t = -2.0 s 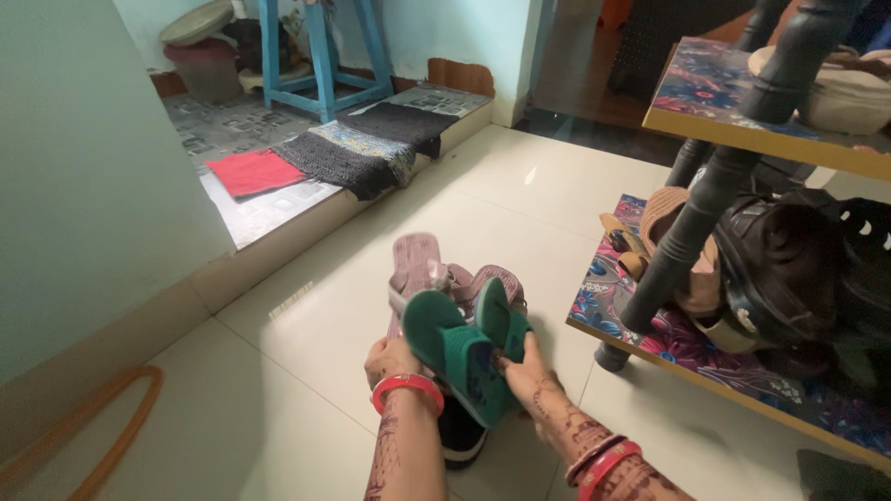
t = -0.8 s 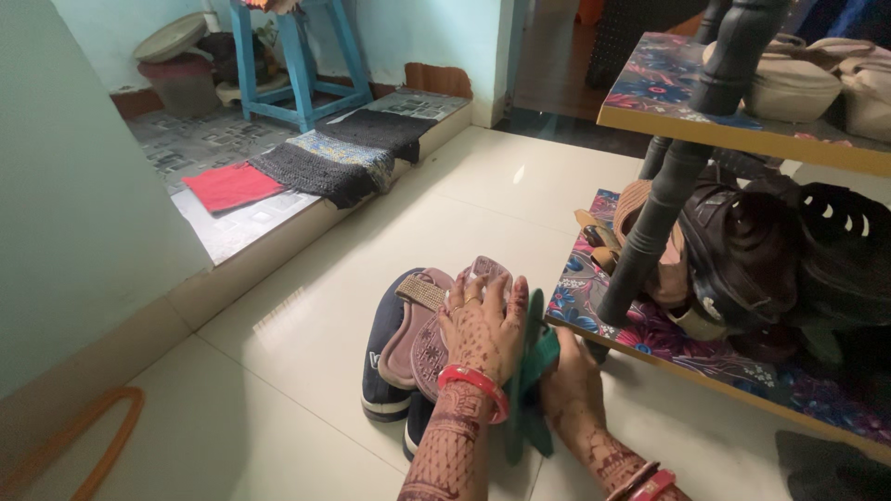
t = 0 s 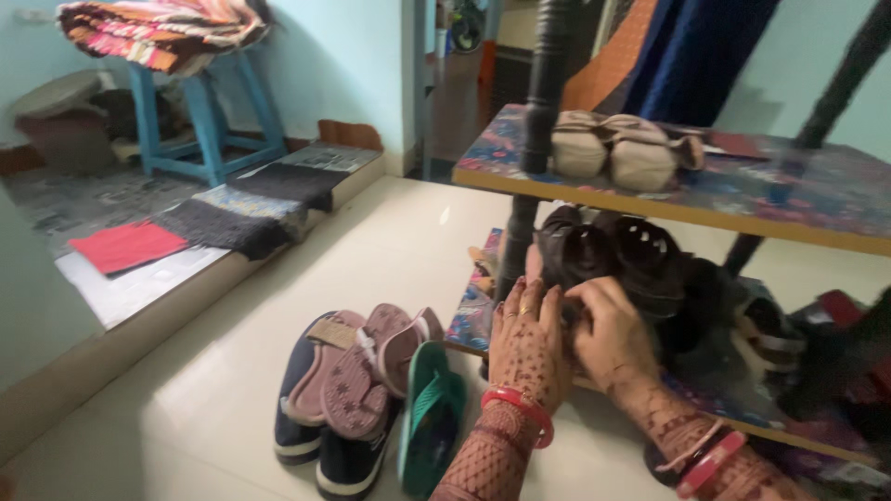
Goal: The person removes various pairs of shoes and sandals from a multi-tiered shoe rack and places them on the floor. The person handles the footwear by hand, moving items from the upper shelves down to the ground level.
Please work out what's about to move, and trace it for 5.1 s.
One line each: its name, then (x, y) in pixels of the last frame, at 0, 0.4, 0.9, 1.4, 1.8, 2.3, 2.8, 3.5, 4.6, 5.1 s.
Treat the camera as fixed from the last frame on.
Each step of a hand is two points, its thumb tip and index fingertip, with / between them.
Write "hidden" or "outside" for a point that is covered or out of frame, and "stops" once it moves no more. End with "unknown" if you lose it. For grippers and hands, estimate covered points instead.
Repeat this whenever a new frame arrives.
dark brown leather sandal: (574, 250) (584, 269) (590, 273) (592, 278) (611, 298) (637, 376) (576, 438) (596, 427) (638, 442) (638, 442)
dark brown leather sandal: (643, 262) (643, 262) (643, 262) (643, 262) (643, 262) (643, 262) (643, 262) (643, 262) (655, 281) (667, 349)
left hand: (557, 340)/(551, 287) (599, 359)/(602, 301) (579, 346)/(592, 312) (574, 355)/(578, 317) (568, 391)/(558, 343) (546, 405)/(543, 340) (498, 386)/(482, 372) (550, 442)/(539, 425) (588, 373)/(562, 351) (640, 349)/(543, 300)
right hand: (585, 317)/(572, 295) (666, 339)/(664, 278) (645, 348)/(651, 297) (643, 354)/(647, 303) (665, 343)/(647, 243) (705, 356)/(659, 328) (566, 448)/(577, 414) (566, 457)/(550, 448) (676, 356)/(687, 326) (819, 453)/(779, 416)

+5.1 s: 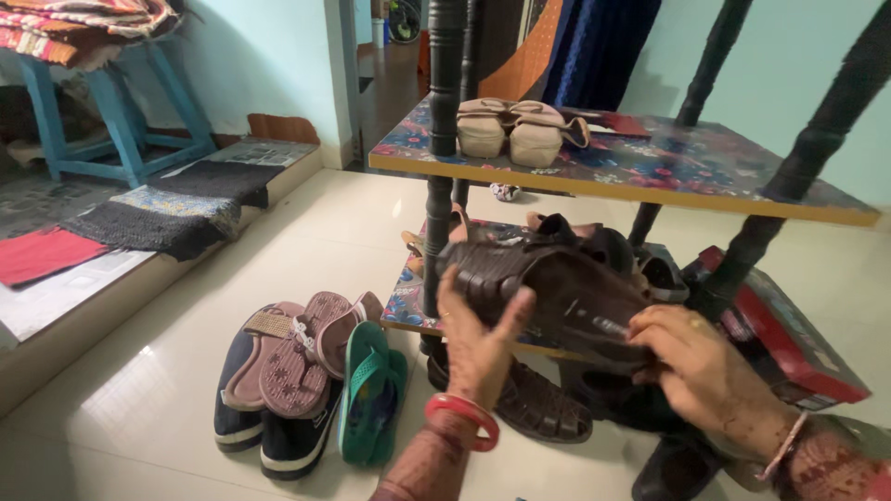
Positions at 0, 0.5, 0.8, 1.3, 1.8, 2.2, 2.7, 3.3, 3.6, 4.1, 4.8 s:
dark brown leather sandal: (550, 295) (501, 395) (498, 393) (503, 403) (490, 435) (492, 425) (493, 423) (505, 423) (511, 419) stops
black strap shoe: (608, 253) (608, 253) (608, 253) (608, 253) (608, 253) (608, 253) (608, 253) (608, 253) (608, 253) (671, 253) (654, 268)
left hand: (530, 298)/(453, 265) (460, 346)/(428, 348) (475, 366)/(441, 369) (482, 383)/(453, 375) (503, 406)/(492, 412) (515, 408)/(496, 396) (504, 458)/(488, 390) (503, 442)/(499, 418) (532, 369)/(528, 353) (529, 380)/(523, 367) (569, 315)/(561, 311)
right hand: (669, 366)/(638, 341) (570, 448)/(551, 412) (572, 425)/(560, 414) (577, 447)/(556, 437) (560, 461)/(550, 452) (557, 454)/(540, 447) (549, 456)/(535, 439) (551, 452)/(529, 433) (595, 346)/(595, 332) (599, 333)/(594, 294) (614, 351)/(618, 337)

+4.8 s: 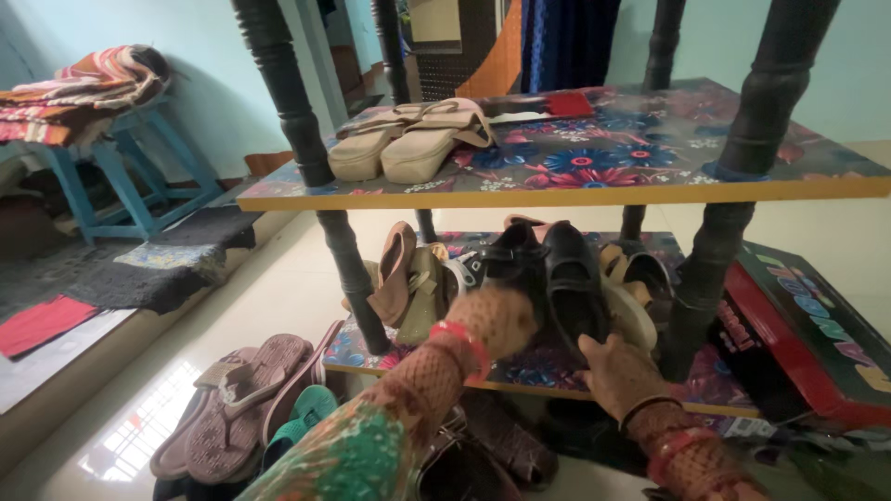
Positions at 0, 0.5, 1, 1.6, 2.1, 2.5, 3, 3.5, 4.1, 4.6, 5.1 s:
black strap shoe: (512, 264) (518, 265) (506, 274) (412, 321) (428, 306) (461, 344) (503, 285) (538, 340) (584, 437) (575, 442) outside
black strap shoe: (574, 285) (575, 288) (576, 292) (598, 319) (526, 301) (634, 339) (672, 447) (632, 479) (643, 484) (630, 487) (622, 445)
left hand: (517, 339)/(512, 332) (524, 325)/(516, 292) (502, 347)/(492, 309) (381, 277)/(403, 295) (374, 248)/(377, 254) (445, 306)/(434, 300) outside/(464, 435) (423, 463)/(460, 423) (500, 486)/(520, 472) (484, 488)/(509, 469) outside
right hand: (588, 374)/(594, 355) (582, 378)/(584, 340) (584, 377)/(587, 330) (630, 313)/(616, 318) (619, 305)/(566, 299) (699, 342)/(694, 378) outside/(790, 469) (791, 495)/(725, 450) (717, 489)/(685, 463) (662, 497)/(669, 465) (672, 468)/(674, 445)

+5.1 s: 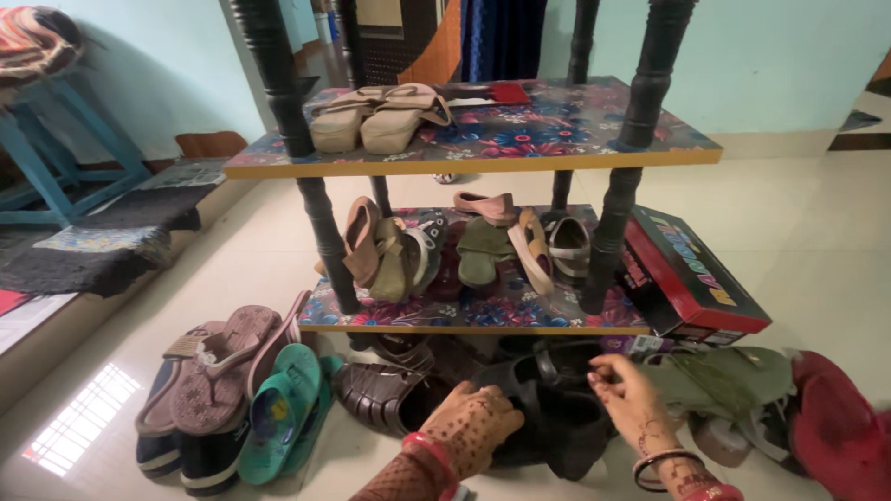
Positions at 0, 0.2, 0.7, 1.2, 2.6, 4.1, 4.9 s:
black strap shoe: (536, 417) (540, 410) (528, 411) (509, 409) stops
black strap shoe: (564, 369) (564, 369) (563, 366) (549, 361) (518, 377) stops
tan strappy sandal: (530, 252) (530, 252) (530, 252) (530, 252) (543, 297) (782, 366) (734, 372)
left hand: (489, 444)/(507, 431) (488, 441)/(501, 432) (510, 440)/(513, 427) (498, 321)/(500, 306) (520, 302)/(517, 313) (687, 360)/(676, 332) (488, 304)/(478, 299)
right hand: (596, 384)/(597, 367) (587, 389)/(580, 371) (561, 420)/(568, 376) (563, 363)/(567, 330) (590, 316)/(588, 309) (703, 340)/(701, 320) (537, 331)/(529, 302)

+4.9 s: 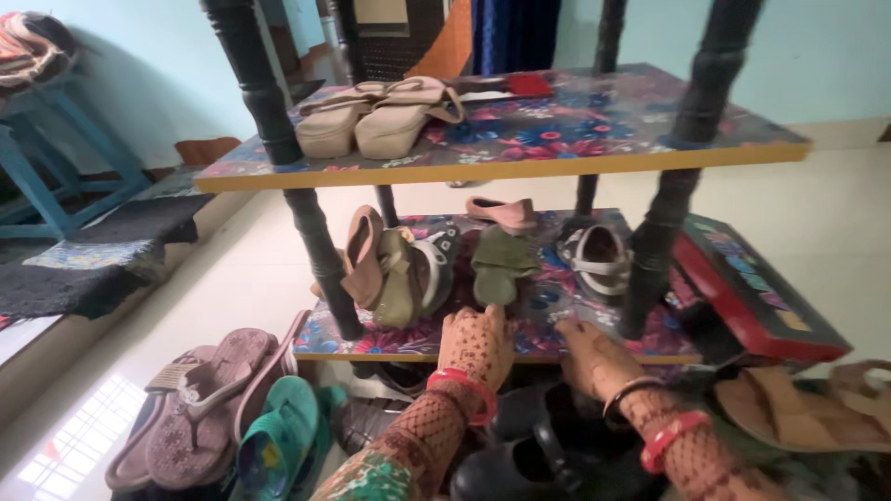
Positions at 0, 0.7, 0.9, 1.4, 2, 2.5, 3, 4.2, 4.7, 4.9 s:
olive green sandal: (501, 264) (499, 253) (502, 253) (507, 258) (514, 267) (512, 267) (686, 328) (768, 376) (781, 388) (781, 388)
left hand: (509, 329)/(496, 323) (529, 295)/(501, 256) (519, 297)/(505, 259) (503, 306)/(506, 281) (495, 315)/(504, 290) (481, 252)/(465, 245) (671, 360)/(720, 328) (748, 439)/(759, 415) (720, 410)/(729, 391) (690, 398)/(698, 381)
right hand: (565, 358)/(554, 323) (543, 362)/(542, 334) (541, 358)/(544, 324) (538, 364)/(546, 330) (539, 363)/(540, 330) (564, 376)/(561, 339) (778, 328)/(745, 315) (804, 405)/(813, 384) (747, 381)/(801, 337) (713, 373)/(721, 346)

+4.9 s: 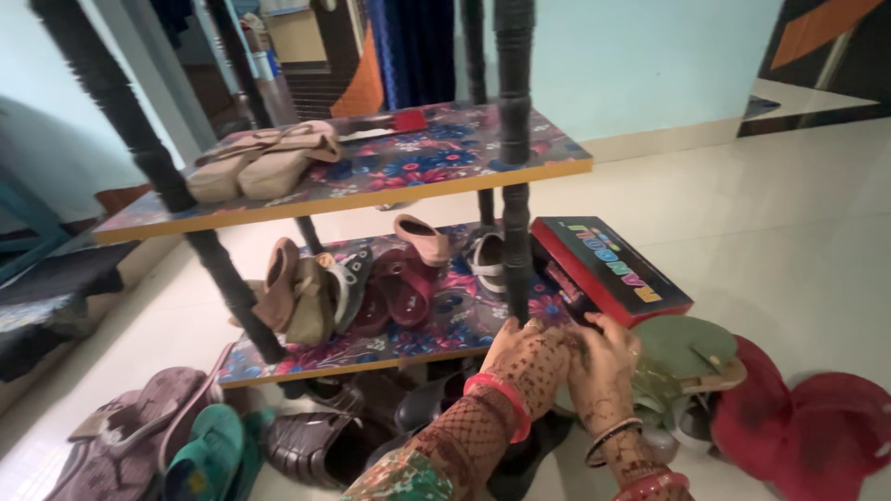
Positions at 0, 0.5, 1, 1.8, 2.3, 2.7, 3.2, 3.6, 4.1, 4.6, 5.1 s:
peach slip-on shoe: (278, 284) (278, 284) (273, 273) (293, 255) (329, 282) (303, 295) (286, 279) (271, 275) (273, 281) (305, 274) (358, 303)
olive green sandal: (310, 302) (310, 302) (310, 302) (310, 302) (310, 302) (310, 302) (310, 302) (310, 302) (301, 316) (384, 293) (407, 323)
left hand: (546, 373)/(554, 358) (457, 357)/(460, 352) (311, 317)/(301, 291) (300, 297)/(287, 282) (281, 313)/(274, 306) (236, 339)/(229, 333) (214, 331)/(208, 321) (203, 330)/(198, 315) (208, 329)/(202, 318) (241, 327)/(237, 324) (287, 362)/(282, 363)
right hand: (572, 350)/(574, 326) (475, 366)/(467, 347) (429, 360)/(437, 332) (442, 354)/(444, 345) (437, 371)/(441, 344) (430, 366)/(444, 351) (434, 368)/(450, 353) (336, 339)/(328, 311) (295, 380)/(289, 331) (382, 355)/(398, 314) (394, 366)/(415, 319)

